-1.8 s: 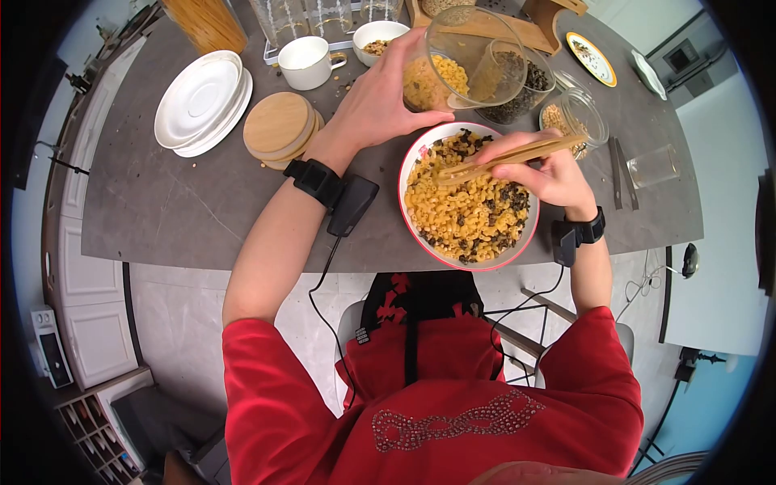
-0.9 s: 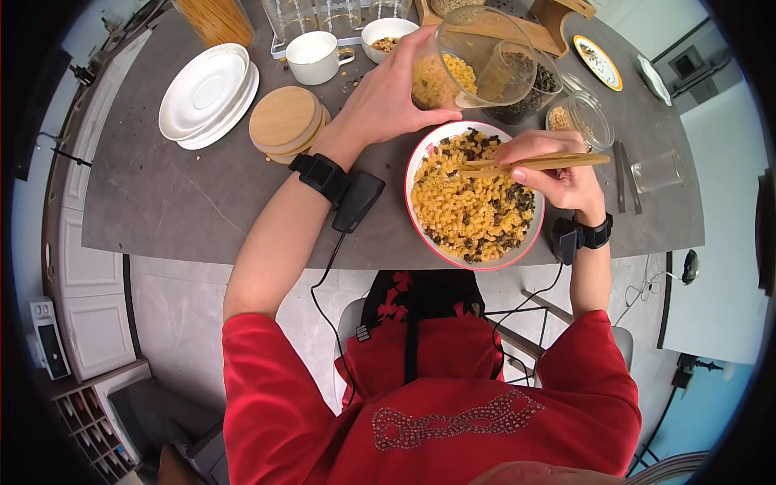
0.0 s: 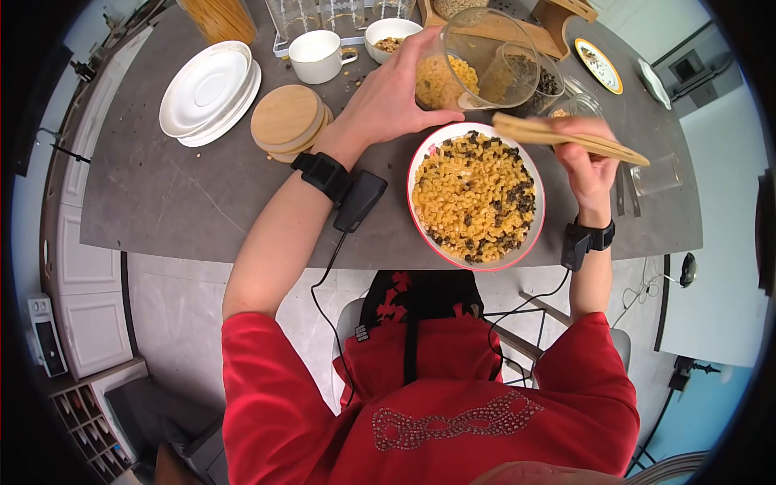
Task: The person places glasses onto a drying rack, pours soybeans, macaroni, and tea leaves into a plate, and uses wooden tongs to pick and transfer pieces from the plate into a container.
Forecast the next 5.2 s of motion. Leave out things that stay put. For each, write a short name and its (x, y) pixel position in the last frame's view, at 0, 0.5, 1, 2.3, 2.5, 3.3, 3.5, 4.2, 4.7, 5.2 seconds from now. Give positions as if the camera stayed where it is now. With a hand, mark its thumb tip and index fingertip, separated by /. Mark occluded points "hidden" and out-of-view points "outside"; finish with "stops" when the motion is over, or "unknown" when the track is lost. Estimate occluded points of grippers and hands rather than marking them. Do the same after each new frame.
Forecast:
wooden tongs: (570, 139) (550, 155) (526, 159) (528, 160) (520, 158) (516, 156) (526, 153) (543, 143) (523, 149) (522, 145)
right hand: (556, 150)/(553, 128) (538, 164)/(529, 139) (506, 173)/(497, 158) (508, 174)/(500, 158) (499, 175)/(490, 159) (496, 169)/(486, 156) (507, 164)/(497, 151) (534, 152)/(526, 129) (502, 159)/(496, 142) (503, 154)/(497, 138)

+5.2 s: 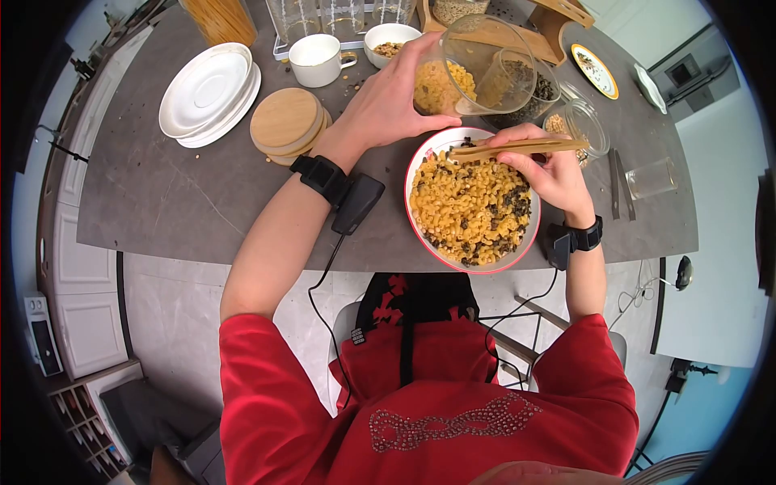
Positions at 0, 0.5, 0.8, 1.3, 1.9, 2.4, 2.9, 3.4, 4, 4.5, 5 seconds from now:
wooden tongs: (519, 149) (567, 116) (546, 149) (517, 155) (520, 152) (562, 134) (520, 164) (516, 155) (553, 147) (513, 157) (572, 118)
right hand: (500, 158)/(494, 142) (574, 131)/(569, 103) (534, 156)/(524, 137) (499, 164)/(491, 150) (501, 163)/(493, 147) (560, 150)/(558, 123) (501, 172)/(494, 157) (498, 165)/(489, 150) (561, 163)/(542, 128) (497, 168)/(486, 149) (579, 145)/(571, 116)

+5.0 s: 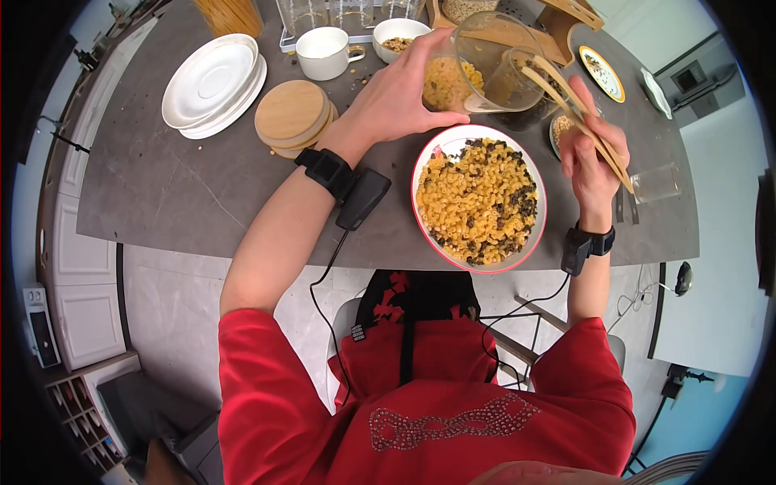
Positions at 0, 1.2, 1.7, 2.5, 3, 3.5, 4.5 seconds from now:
wooden tongs: (582, 120) (532, 159) (525, 160) (573, 139) (531, 163) (530, 161) (584, 123)
right hand: (588, 147)/(581, 118) (510, 168)/(505, 156) (511, 170)/(501, 158) (590, 152)/(566, 120) (512, 172)/(505, 158) (512, 172)/(508, 158) (593, 150)/(587, 121)

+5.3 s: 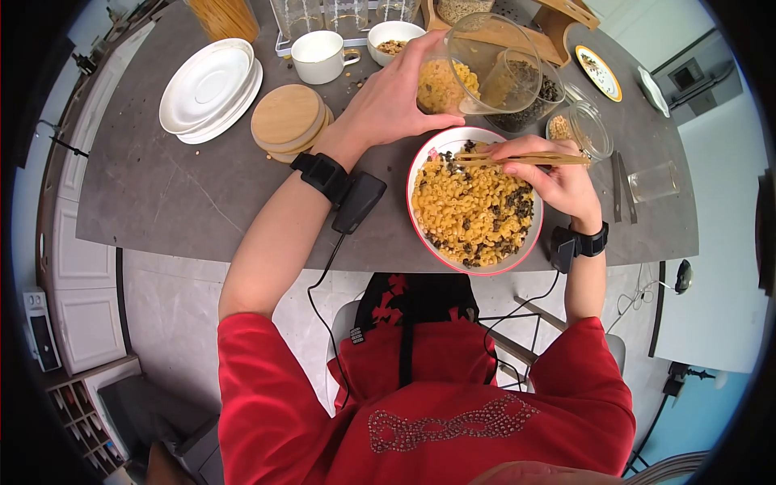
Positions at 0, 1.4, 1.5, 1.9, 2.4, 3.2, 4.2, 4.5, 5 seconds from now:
wooden tongs: (523, 159) (524, 162) (523, 161) (548, 154) (543, 156) (526, 159) (592, 126) (572, 145) (538, 161)
right hand: (505, 169)/(498, 157) (505, 171)/(500, 157) (506, 171)/(500, 158) (537, 162)/(530, 151) (528, 159)/(523, 148) (509, 168)/(502, 155) (605, 147)/(587, 121) (602, 149)/(574, 128) (520, 166)/(512, 156)

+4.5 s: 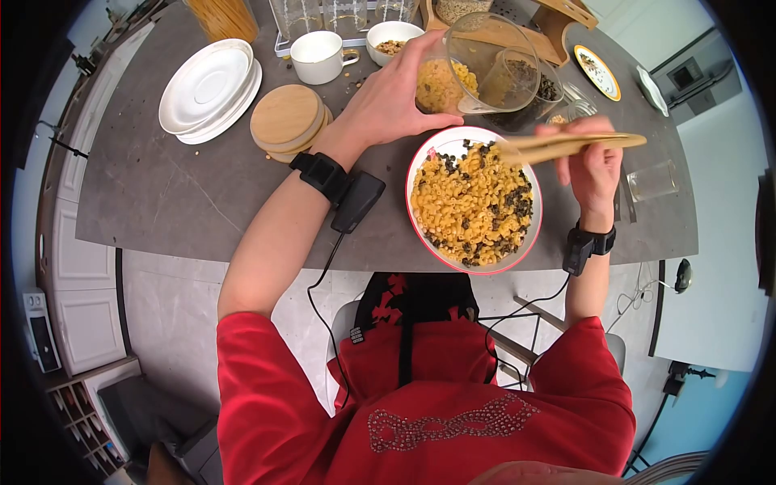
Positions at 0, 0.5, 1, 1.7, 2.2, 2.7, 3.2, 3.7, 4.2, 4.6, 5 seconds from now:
wooden tongs: (571, 144) (537, 161) (533, 157) (572, 140) (533, 160) (563, 159) (535, 151) (543, 162) (541, 166) (544, 168) (541, 158)
right hand: (600, 148)/(572, 127) (519, 166)/(511, 156) (515, 166)/(509, 156) (593, 161)/(567, 131) (517, 165)/(513, 152) (546, 153)/(539, 154) (507, 162)/(505, 150) (514, 174)/(513, 163) (511, 181)/(509, 168) (520, 186)/(518, 179) (511, 173)/(505, 153)

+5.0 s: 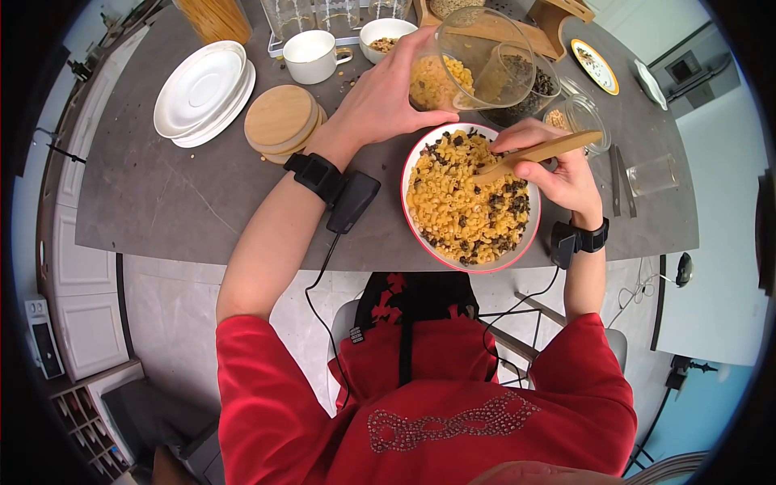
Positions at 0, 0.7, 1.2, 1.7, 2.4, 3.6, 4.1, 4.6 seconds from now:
wooden tongs: (537, 154) (531, 167) (537, 169) (540, 170) (524, 171) (569, 161) (563, 159) (522, 166)
right hand: (507, 169)/(501, 150) (510, 184)/(509, 173) (516, 185)/(517, 175) (519, 188)/(514, 175) (509, 192)/(500, 170) (566, 173)/(568, 151) (566, 173)/(552, 147) (507, 187)/(500, 176)

